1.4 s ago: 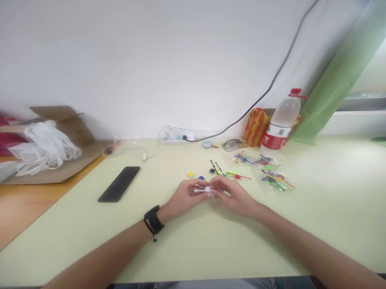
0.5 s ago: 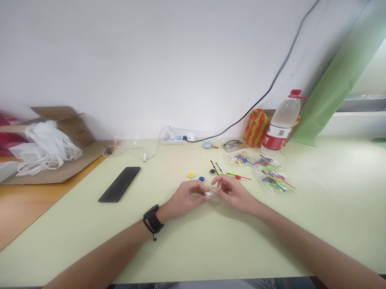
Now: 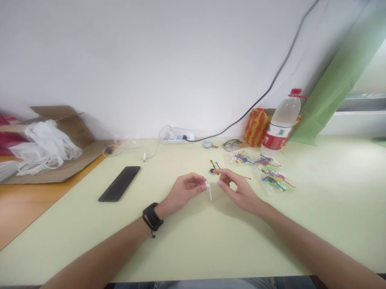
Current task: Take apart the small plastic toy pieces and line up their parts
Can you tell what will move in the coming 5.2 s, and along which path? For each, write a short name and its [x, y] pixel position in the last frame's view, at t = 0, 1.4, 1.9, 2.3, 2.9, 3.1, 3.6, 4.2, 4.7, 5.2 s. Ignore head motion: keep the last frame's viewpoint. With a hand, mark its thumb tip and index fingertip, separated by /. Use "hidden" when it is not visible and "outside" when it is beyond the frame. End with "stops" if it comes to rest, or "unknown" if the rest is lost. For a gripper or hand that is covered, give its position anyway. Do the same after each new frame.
right hand: [220, 183]/[213, 174] [217, 190]/[220, 183] [222, 193]/[221, 183] [220, 196]/[213, 185] [216, 195]/[206, 179] [217, 194]/[209, 174] [218, 186]/[234, 198] [212, 191]/[212, 191] [217, 189]/[213, 178] [213, 191]/[219, 193]

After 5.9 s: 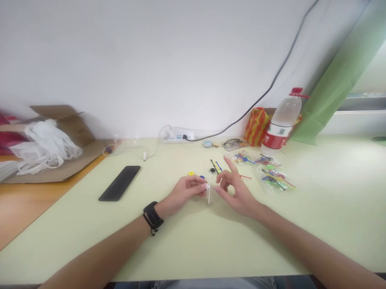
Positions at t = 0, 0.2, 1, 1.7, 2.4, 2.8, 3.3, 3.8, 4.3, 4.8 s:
white plastic arrow spinner: [208, 187] [208, 187] [209, 188] [208, 186] [209, 188] [207, 185] [210, 190] [212, 190] [229, 184] [242, 179]
left hand: [208, 187]/[208, 185] [208, 187]/[207, 185] [209, 187]/[209, 185] [207, 186]/[208, 183] [208, 187]/[209, 185] [207, 186]/[207, 183] [210, 190]/[210, 188] [212, 196]/[213, 189] [205, 192]/[209, 189] [203, 191]/[206, 178]
right hand: [218, 188]/[214, 173] [221, 183]/[235, 202] [214, 192]/[214, 190] [215, 186]/[225, 190] [215, 188]/[214, 179] [218, 184]/[234, 201] [211, 194]/[217, 196] [212, 192]/[217, 193] [236, 187]/[232, 182] [217, 195]/[213, 188]

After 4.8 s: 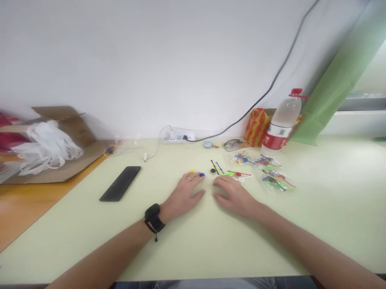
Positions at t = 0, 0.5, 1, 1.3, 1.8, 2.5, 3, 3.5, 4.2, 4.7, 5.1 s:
black plastic disc: [213, 170] [213, 170] [212, 171] [204, 173] [198, 181] [206, 187] [205, 188] [207, 190] [208, 189] stops
black plastic arrow: [215, 167] [215, 167] [216, 168] [208, 175] [207, 189] [213, 186] [213, 183] [213, 186] [207, 187] [210, 186] [213, 185]
left hand: [204, 191]/[206, 178] [203, 191]/[204, 177] [203, 191]/[202, 174] [203, 191]/[203, 174] [202, 189]/[205, 179] [203, 187]/[205, 181] [209, 193]/[207, 188] [212, 195]/[213, 188] [212, 195]/[216, 186] [209, 185]/[213, 191] [210, 187]/[213, 186]
right hand: [217, 195]/[214, 189] [218, 191]/[215, 180] [217, 193]/[212, 180] [216, 199]/[208, 190] [216, 198]/[210, 198] [222, 187]/[218, 190] [221, 181]/[217, 185] [218, 182]/[219, 190] [219, 188]/[212, 186] [220, 189]/[208, 183] [220, 186]/[213, 182]

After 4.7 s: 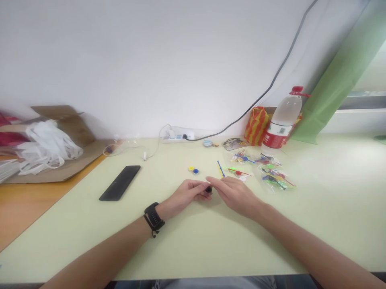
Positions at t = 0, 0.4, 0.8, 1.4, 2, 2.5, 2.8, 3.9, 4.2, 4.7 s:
black plastic disc: [209, 189] [209, 187] [207, 186] [206, 189] [209, 191] [208, 185] [207, 183] [208, 184] [207, 182] [203, 177]
black plastic arrow: [210, 185] [213, 184] [210, 188] [206, 191] [211, 190] [210, 187] [210, 185] [210, 185] [209, 183] [203, 177]
left hand: [208, 184]/[213, 190] [209, 186]/[212, 185] [212, 191]/[212, 185] [210, 194]/[211, 190] [213, 196]/[215, 191] [209, 191]/[207, 182] [208, 189]/[204, 182] [206, 186]/[208, 181] [207, 185]/[207, 180] [201, 178]/[203, 175]
right hand: [220, 189]/[208, 182] [220, 185]/[213, 181] [214, 189]/[215, 192] [213, 189]/[214, 189] [214, 186]/[215, 184] [220, 181]/[214, 172] [218, 182]/[224, 201] [217, 187]/[225, 158] [223, 180]/[234, 199] [217, 194]/[215, 193]

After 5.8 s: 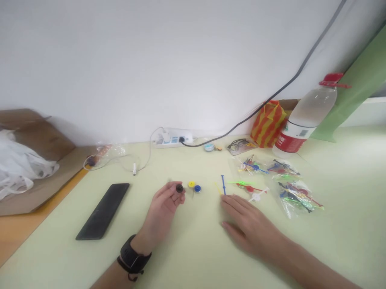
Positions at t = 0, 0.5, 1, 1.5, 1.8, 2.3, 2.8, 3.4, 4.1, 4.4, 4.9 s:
black plastic disc: [179, 188] [189, 190] [192, 193] [193, 194] [194, 197] [196, 199] [208, 211] [212, 218] [213, 220] stops
black plastic arrow: [179, 188] [189, 190] [193, 193] [194, 194] [195, 197] [198, 199] [209, 214] [214, 218] [216, 225] stops
blue plastic arrow: [224, 185] [216, 195] [210, 202] [213, 206] [213, 208] [213, 211] [214, 218] stops
yellow plastic arrow: [220, 190] [212, 201] [209, 210] [212, 214] [212, 216] [210, 220] [216, 247] stops
left hand: [177, 185]/[180, 185] [187, 188]/[189, 187] [189, 190]/[192, 191] [192, 192]/[193, 194] [192, 193]/[194, 194] [195, 197]/[197, 196] [206, 216]/[205, 210] [211, 223]/[209, 216] [213, 227]/[211, 218] [213, 225]/[209, 218] [214, 228]/[211, 220]
right hand: [227, 224]/[217, 205] [225, 224]/[214, 214] [223, 226]/[213, 224] [223, 226]/[213, 220] [223, 228]/[213, 220] [225, 229]/[213, 220] [223, 224]/[232, 182] [222, 223]/[230, 226] [226, 229]/[222, 210] [228, 225]/[239, 236] [223, 234]/[221, 231]

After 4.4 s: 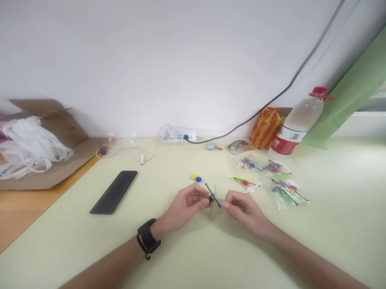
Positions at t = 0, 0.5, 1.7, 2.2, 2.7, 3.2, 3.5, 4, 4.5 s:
right hand: [223, 202]/[232, 214] [218, 210]/[217, 209] [219, 211]/[224, 215] [219, 211]/[218, 212] [223, 215]/[220, 191] [220, 214]/[225, 218] [221, 215]/[219, 213] [220, 216]/[216, 211] [225, 202]/[237, 227]

